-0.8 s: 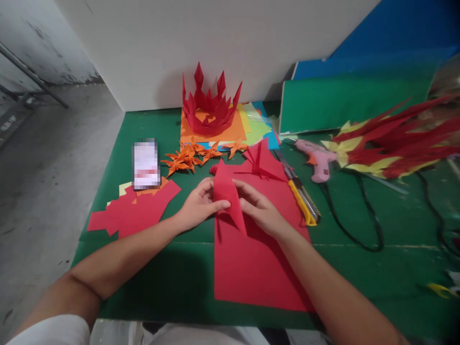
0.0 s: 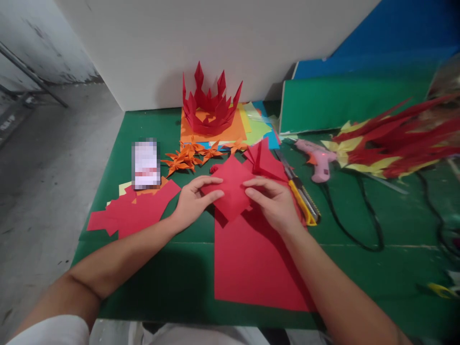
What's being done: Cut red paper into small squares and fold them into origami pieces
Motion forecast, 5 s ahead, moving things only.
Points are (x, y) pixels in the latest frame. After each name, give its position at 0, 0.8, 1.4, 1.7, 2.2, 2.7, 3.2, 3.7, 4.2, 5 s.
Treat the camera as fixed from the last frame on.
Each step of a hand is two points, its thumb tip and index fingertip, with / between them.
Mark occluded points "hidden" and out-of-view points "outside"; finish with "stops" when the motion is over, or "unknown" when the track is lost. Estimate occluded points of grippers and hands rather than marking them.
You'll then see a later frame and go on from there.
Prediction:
small red origami paper square: (232, 189) (230, 190) (228, 199) (229, 201) (229, 201) (230, 204) (229, 207) (231, 211) (227, 205) (225, 206)
left hand: (225, 191)/(221, 183) (226, 195)/(224, 195) (225, 197)/(225, 198) (225, 198)/(226, 200) (225, 198)/(226, 199) (227, 203)/(228, 204) (228, 203)/(226, 202) (230, 200)/(224, 202) (230, 201)/(224, 195) (224, 194)/(220, 196)
right hand: (244, 189)/(244, 182) (236, 197)/(235, 192) (234, 195)/(232, 194) (234, 195)/(232, 196) (233, 196)/(232, 198) (233, 200)/(233, 205) (233, 199)/(234, 205) (232, 201)/(230, 196) (229, 199)/(230, 197) (227, 199)/(232, 197)

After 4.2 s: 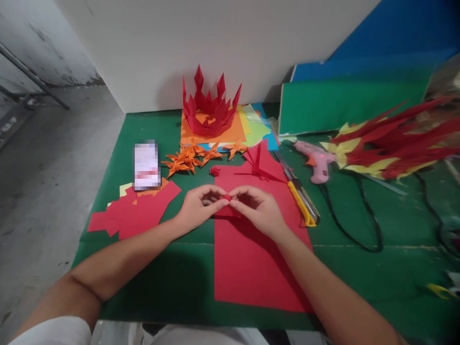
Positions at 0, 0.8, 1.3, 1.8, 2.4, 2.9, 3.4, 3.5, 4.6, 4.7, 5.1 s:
small red origami paper square: (226, 206) (225, 207) (227, 208) (227, 205) (227, 205) (227, 203) (226, 200) (225, 198) (232, 201) (233, 198) (225, 202)
left hand: (230, 202)/(224, 196) (224, 195)/(220, 197) (227, 202)/(225, 201) (229, 200)/(227, 197) (230, 203)/(227, 198) (228, 200)/(230, 197) (231, 203)/(227, 191) (230, 205)/(223, 186) (226, 197)/(225, 199) (224, 194)/(222, 196) (232, 206)/(227, 201)
right hand: (229, 200)/(229, 198) (227, 200)/(232, 198) (227, 200)/(232, 198) (229, 199)/(234, 198) (231, 199)/(235, 198) (233, 195)/(234, 194) (234, 195)/(238, 195) (234, 195)/(235, 194) (238, 195)/(243, 199) (242, 191)/(248, 196) (232, 196)/(237, 197)

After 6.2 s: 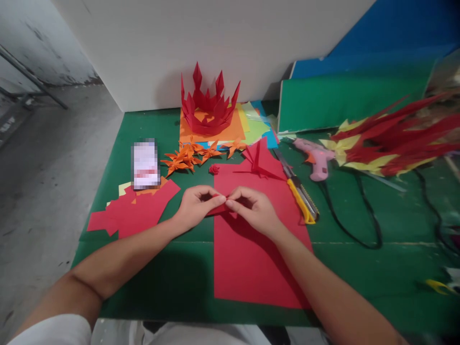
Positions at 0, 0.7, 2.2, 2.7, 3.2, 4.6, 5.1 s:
small red origami paper square: (222, 207) (224, 191) (229, 197) (225, 198) (226, 198) (220, 195) (218, 194)
left hand: (230, 198)/(221, 204) (222, 184)/(212, 184) (228, 197)/(229, 192) (225, 193)/(227, 192) (230, 199)/(228, 193) (227, 198)/(226, 188) (227, 197)/(225, 187)
right hand: (224, 201)/(229, 207) (231, 199)/(235, 186) (235, 193)/(234, 191) (236, 195)/(234, 191) (233, 193)/(231, 196) (230, 197)/(223, 192) (231, 198)/(221, 190)

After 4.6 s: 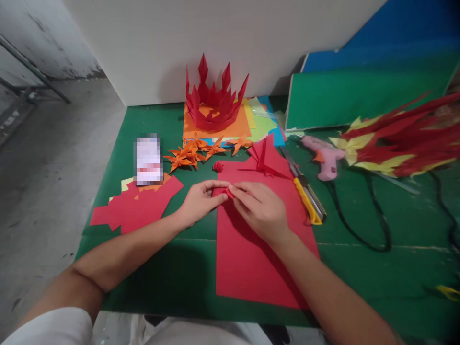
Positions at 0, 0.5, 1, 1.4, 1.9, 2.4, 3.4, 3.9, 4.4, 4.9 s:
left hand: (231, 196)/(230, 186) (231, 195)/(229, 185) (231, 194)/(228, 183) (230, 193)/(227, 182) (229, 190)/(224, 182) (234, 198)/(218, 182) (231, 194)/(216, 183) (227, 192)/(231, 192) (234, 196)/(218, 186) (227, 186)/(221, 183)
right hand: (235, 195)/(228, 190) (235, 196)/(225, 187) (236, 196)/(222, 187) (236, 196)/(221, 186) (237, 197)/(220, 186) (233, 193)/(234, 186) (232, 191)/(238, 195) (236, 185)/(237, 196) (231, 194)/(236, 200) (230, 196)/(234, 189)

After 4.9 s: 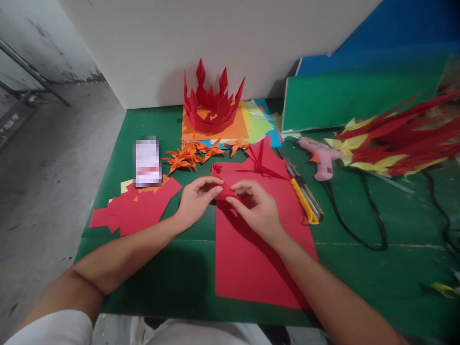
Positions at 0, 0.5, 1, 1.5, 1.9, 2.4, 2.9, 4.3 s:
right hand: (228, 196)/(232, 190) (230, 195)/(233, 191) (231, 196)/(239, 196) (231, 198)/(238, 198) (230, 199)/(234, 195) (230, 200)/(237, 198) (227, 199)/(231, 197) (228, 197)/(230, 200)

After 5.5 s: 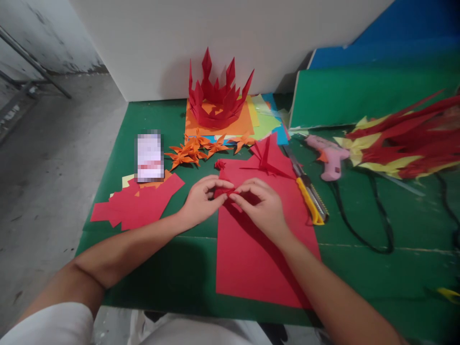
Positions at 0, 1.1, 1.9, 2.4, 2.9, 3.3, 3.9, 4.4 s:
right hand: (232, 192)/(237, 197) (231, 195)/(233, 197) (230, 195)/(238, 201) (229, 196)/(237, 201) (228, 194)/(238, 203) (228, 195)/(238, 198) (231, 194)/(240, 204) (228, 196)/(243, 209)

